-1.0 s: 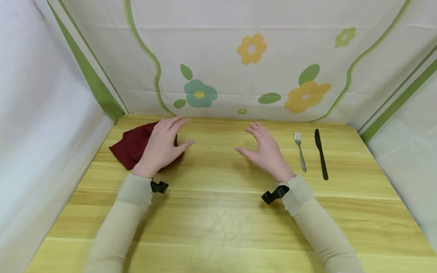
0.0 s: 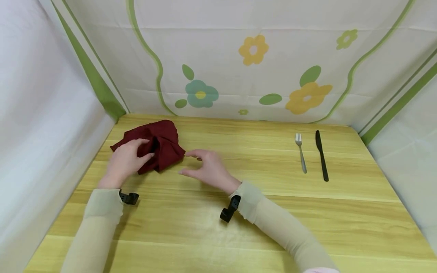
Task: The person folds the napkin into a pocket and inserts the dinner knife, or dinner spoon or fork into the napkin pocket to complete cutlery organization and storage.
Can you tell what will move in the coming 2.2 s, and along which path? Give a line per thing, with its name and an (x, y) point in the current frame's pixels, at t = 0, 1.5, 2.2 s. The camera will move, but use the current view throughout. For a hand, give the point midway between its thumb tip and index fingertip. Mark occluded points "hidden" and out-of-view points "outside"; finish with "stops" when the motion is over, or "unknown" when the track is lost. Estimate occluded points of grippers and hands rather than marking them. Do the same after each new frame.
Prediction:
dark red cloth napkin: (153, 145) (197, 149) (213, 161)
left hand: (149, 148) (185, 147) (181, 125)
right hand: (181, 165) (230, 132) (245, 160)

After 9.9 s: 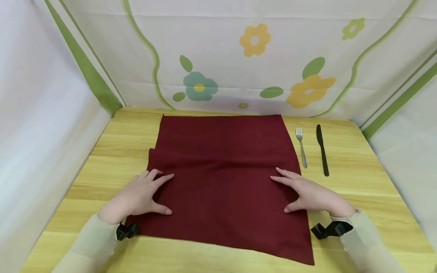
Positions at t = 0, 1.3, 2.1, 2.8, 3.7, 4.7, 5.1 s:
left hand: (171, 193) (190, 168) (203, 152) (197, 138) (201, 142) (208, 200) (187, 203)
right hand: (277, 194) (265, 160) (267, 145) (265, 134) (257, 141) (248, 203) (270, 209)

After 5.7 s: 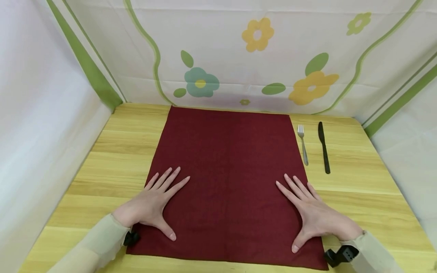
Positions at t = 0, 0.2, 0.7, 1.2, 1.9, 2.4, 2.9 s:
left hand: (182, 208) (184, 195) (181, 123) (172, 110) stops
right hand: (285, 216) (283, 205) (291, 124) (288, 114) (286, 113) (283, 112) (284, 119)

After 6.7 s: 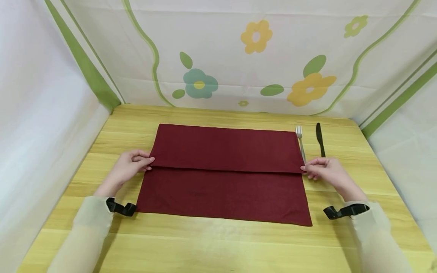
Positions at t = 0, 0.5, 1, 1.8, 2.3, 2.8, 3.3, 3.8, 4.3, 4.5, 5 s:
dark red cloth napkin: (227, 171) (225, 173) (225, 176) (225, 179) (225, 180) (225, 179) (221, 170) (222, 160) stops
left hand: (151, 159) (145, 171) (137, 189) (134, 204) (146, 171) (156, 140) (152, 128) (152, 120) (154, 120) (156, 120) (183, 134)
right hand: (305, 169) (310, 185) (318, 203) (317, 220) (307, 195) (299, 159) (295, 142) (294, 129) (293, 130) (292, 129) (273, 138)

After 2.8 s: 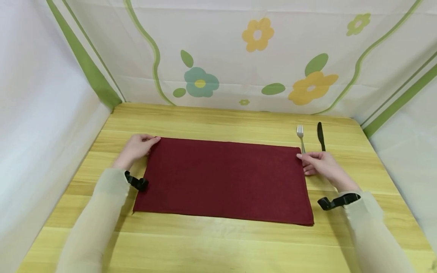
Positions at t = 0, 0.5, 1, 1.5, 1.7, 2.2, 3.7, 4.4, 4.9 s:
dark red cloth napkin: (225, 178) (222, 169) (222, 159) (224, 156) stops
left hand: (156, 138) (152, 127) (153, 119) (155, 119) (157, 119) (184, 133) (206, 186) (236, 151) (269, 142)
right hand: (300, 159) (297, 141) (295, 129) (294, 129) (293, 129) (274, 137) (296, 194) (306, 187) (303, 188)

